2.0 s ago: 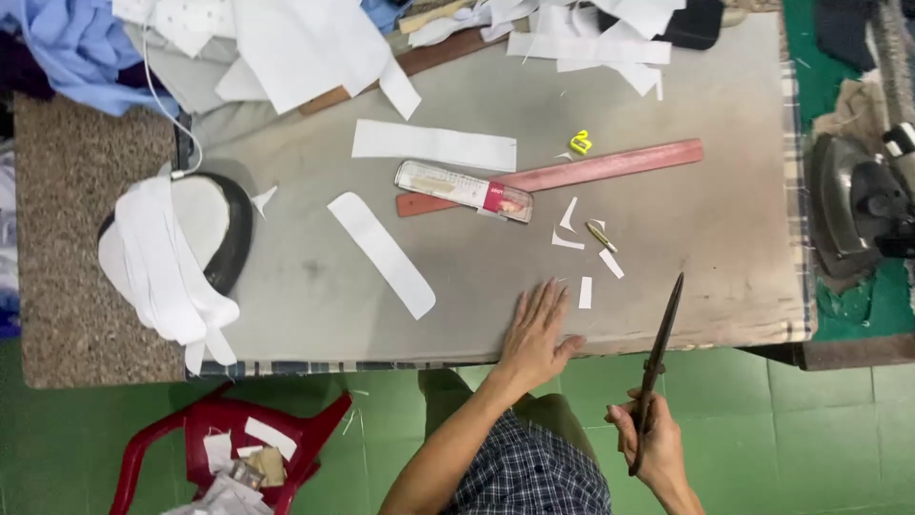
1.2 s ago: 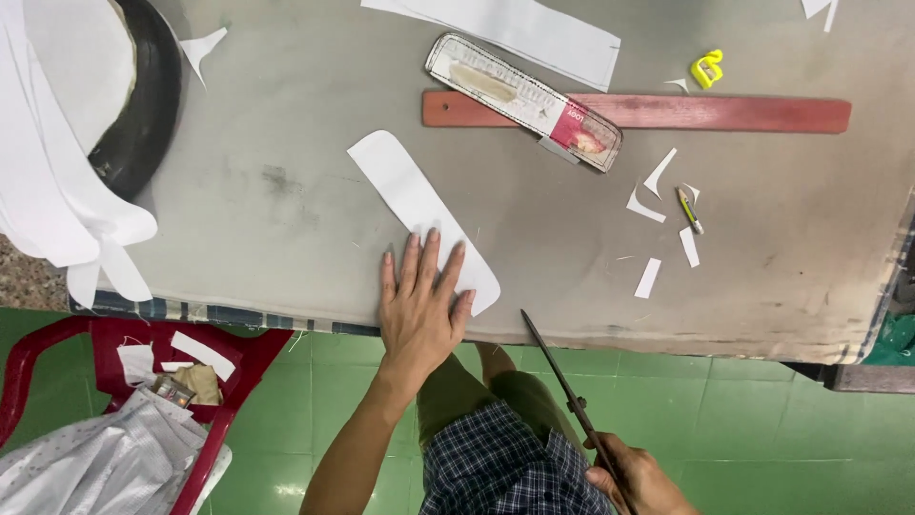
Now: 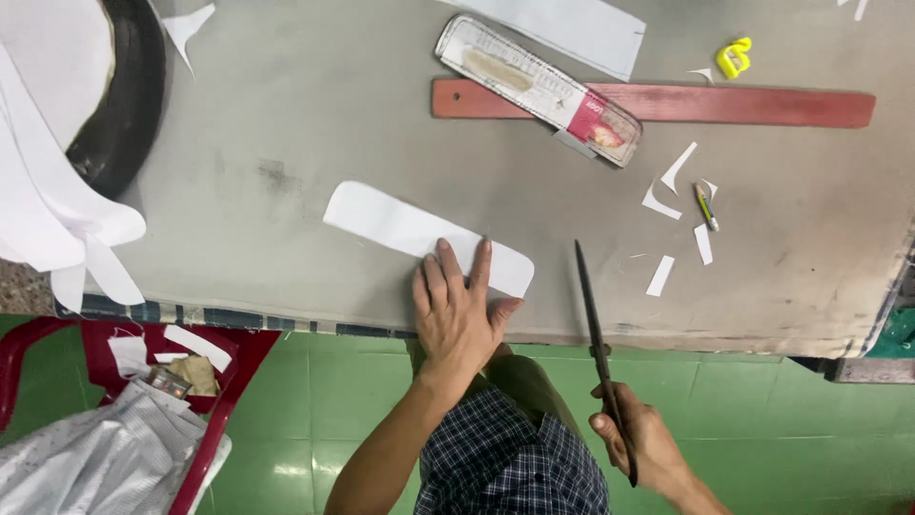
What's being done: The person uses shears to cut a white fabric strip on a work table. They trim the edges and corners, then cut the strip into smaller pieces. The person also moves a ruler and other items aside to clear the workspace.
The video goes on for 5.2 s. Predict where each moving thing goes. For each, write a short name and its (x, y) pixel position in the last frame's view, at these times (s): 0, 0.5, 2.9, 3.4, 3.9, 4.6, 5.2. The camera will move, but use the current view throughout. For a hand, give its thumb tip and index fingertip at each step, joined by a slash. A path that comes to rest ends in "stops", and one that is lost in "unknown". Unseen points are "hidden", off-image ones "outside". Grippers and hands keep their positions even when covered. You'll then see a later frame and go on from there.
large dark metal shears: (602, 358) (606, 382) hidden (604, 382) (634, 369) outside outside
white fabric strip with rounded corners: (429, 237) (466, 271) (460, 283) (463, 284) (478, 275) outside (890, 492)
left hand: (521, 301)/(484, 242) (522, 329)/(512, 270) (497, 325)/(459, 272) (492, 325)/(458, 273) (387, 261)/(374, 280) outside outside

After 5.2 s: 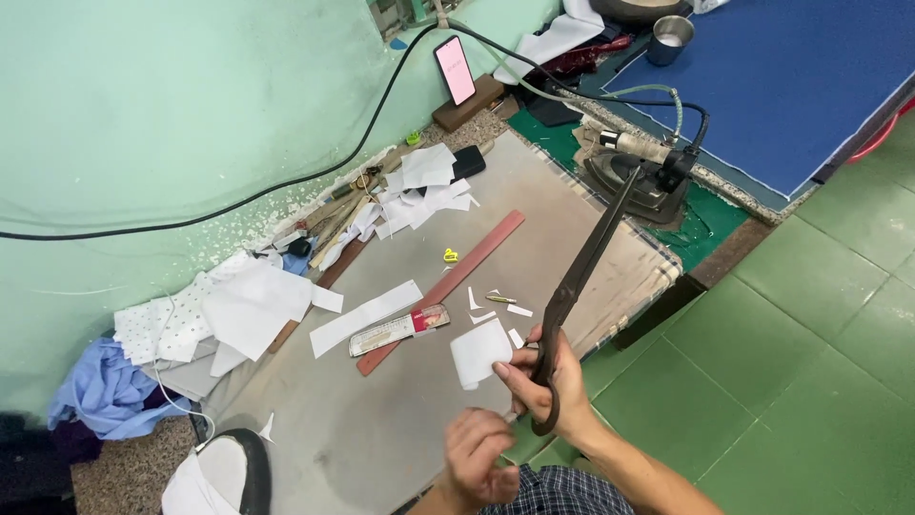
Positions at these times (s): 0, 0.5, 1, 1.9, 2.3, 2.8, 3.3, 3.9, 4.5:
large dark metal shears: (562, 302) (529, 315) (494, 357) (489, 411) (490, 408) (494, 408) stops
white fabric strip with rounded corners: (482, 352) (452, 381) (398, 369) (388, 373) (391, 370) (397, 373) stops
left hand: (514, 470)/(511, 452) (454, 398)/(464, 351) (423, 345)/(377, 337) (415, 339)/(390, 324) (418, 338)/(391, 322) (421, 340)/(401, 331) (421, 341)/(402, 330) (420, 341)/(418, 330) (421, 343)/(411, 330)
right hand: (499, 369)/(528, 344) (481, 393)/(502, 364) (488, 424)/(485, 388) (493, 481)/(494, 461) (502, 474)/(501, 457) stops

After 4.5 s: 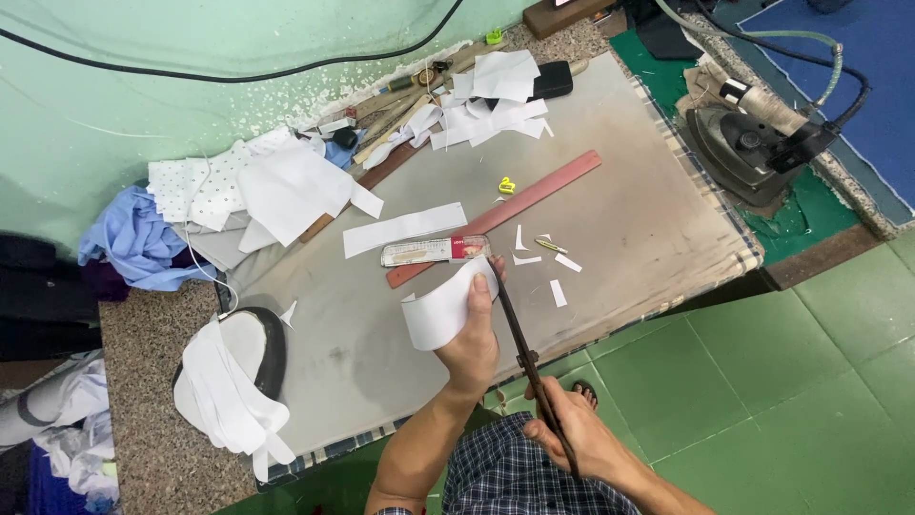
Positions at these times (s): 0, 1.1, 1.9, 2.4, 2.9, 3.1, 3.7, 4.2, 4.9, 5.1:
large dark metal shears: (529, 360) (529, 363) (530, 363) (529, 361) (527, 360) (525, 359) (527, 365) (527, 367) (551, 353) (600, 301)
white fabric strip with rounded corners: (445, 308) (446, 311) (445, 311) (445, 307) (442, 306) (439, 306) (442, 313) (444, 315) (448, 327) (462, 325)
left hand: (482, 277)/(472, 259) (483, 282)/(474, 273) (485, 280)/(488, 274) (481, 278)/(486, 270) (481, 277)/(477, 270) (477, 277)/(484, 272) (481, 285)/(485, 280) (481, 288)/(488, 282) (495, 313)/(490, 302) (543, 366)/(533, 370)
right hand: (523, 421)/(524, 404) (520, 429)/(522, 406) (527, 416)/(527, 407) (529, 418)/(526, 407) (528, 416)/(527, 404) (524, 417)/(525, 408) (526, 422)/(526, 409) (525, 424)/(524, 410) (547, 402)/(541, 396) (564, 368)/(569, 347)

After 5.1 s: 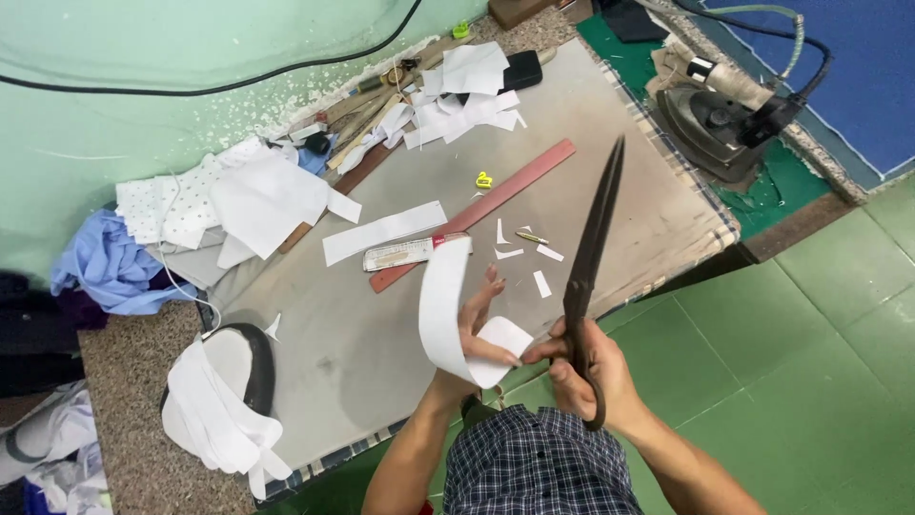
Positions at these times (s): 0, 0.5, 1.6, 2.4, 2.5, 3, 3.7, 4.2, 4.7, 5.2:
large dark metal shears: (579, 290) (590, 287) (551, 293) (502, 361) stops
white fabric strip with rounded corners: (443, 326) (465, 387) (404, 328) (381, 307) (383, 306) (386, 307) (391, 308) stops
left hand: (526, 360)/(517, 365) (407, 350)/(424, 388) (466, 313)/(453, 295) (427, 280)/(413, 249) (428, 279)/(400, 250) (428, 281)/(417, 251) (430, 283)/(418, 259) (431, 285)/(414, 259) (430, 288)/(422, 264) (431, 289)/(428, 268)
right hand: (548, 361)/(552, 339) (531, 354)/(555, 332) (514, 358)/(522, 332) (509, 429)/(503, 408) (510, 429)/(503, 409) (510, 426)/(507, 406) (511, 429)/(506, 410) (513, 421)/(511, 409) stops

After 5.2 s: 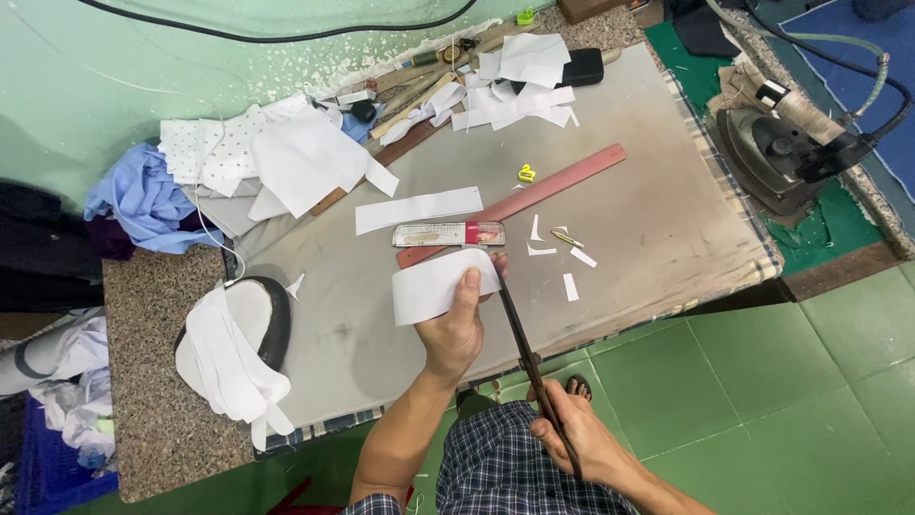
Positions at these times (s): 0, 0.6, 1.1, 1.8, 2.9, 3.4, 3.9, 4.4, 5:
large dark metal shears: (530, 360) (531, 360) (531, 361) (579, 348) (599, 378) (599, 410) (568, 392) (625, 409) (614, 399)
white fabric strip with rounded corners: (435, 288) (436, 287) (437, 287) (332, 249) (465, 342) (455, 337) (454, 339) (455, 341) (462, 348)
left hand: (477, 272)/(476, 251) (478, 273)/(467, 245) (476, 274)/(468, 252) (372, 214)/(347, 203) (500, 369)/(495, 329) (521, 341)/(506, 305) (518, 339)/(505, 303) (521, 342)/(506, 304) (513, 331)/(497, 324)
right hand: (529, 417)/(524, 409) (528, 421)/(524, 409) (529, 419)/(526, 410) (570, 403)/(567, 394) (605, 425)/(606, 418) (605, 457)/(607, 450) (576, 427)/(574, 439) (622, 445)/(615, 449) (602, 449)/(614, 435)

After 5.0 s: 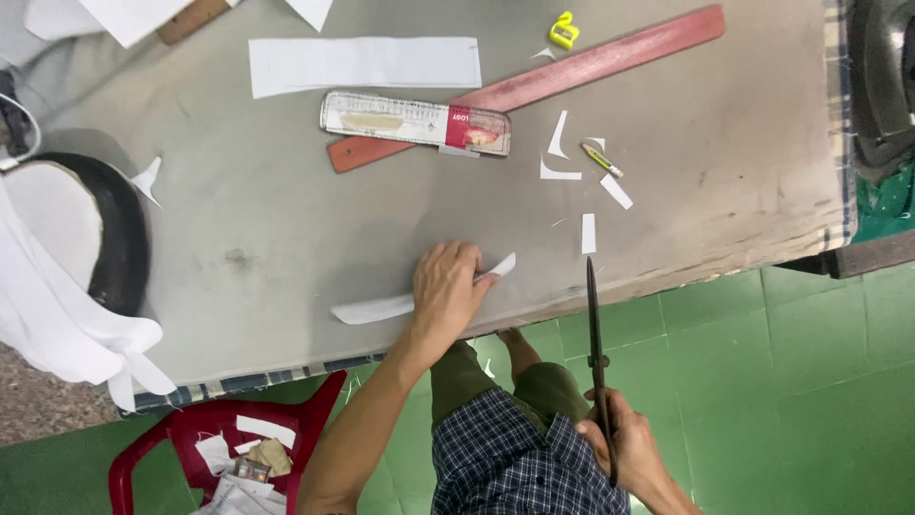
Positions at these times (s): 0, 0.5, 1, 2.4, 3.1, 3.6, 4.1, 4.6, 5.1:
large dark metal shears: (598, 365) (723, 326) (775, 366) (710, 361) (605, 396) (608, 407) (598, 389) (596, 382) (612, 408)
white fabric strip with rounded corners: (422, 298) (573, 402) (586, 452) (653, 480) (646, 488) (645, 445) (629, 430) (630, 440) (628, 448)
left hand: (494, 280)/(475, 270) (591, 387)/(587, 360) (630, 448)/(630, 449) (688, 477)/(682, 486) (671, 438)/(656, 479) (673, 420)/(679, 409) (663, 413)/(656, 408) (659, 421)/(613, 473) (660, 429)/(648, 443)
right hand: (577, 426)/(587, 402) (602, 427)/(646, 392) (614, 461)/(671, 425) (600, 441)/(664, 378) (571, 505)/(569, 468) outside/(565, 442) (580, 506)/(564, 432) (575, 493)/(566, 430) outside/(572, 449)

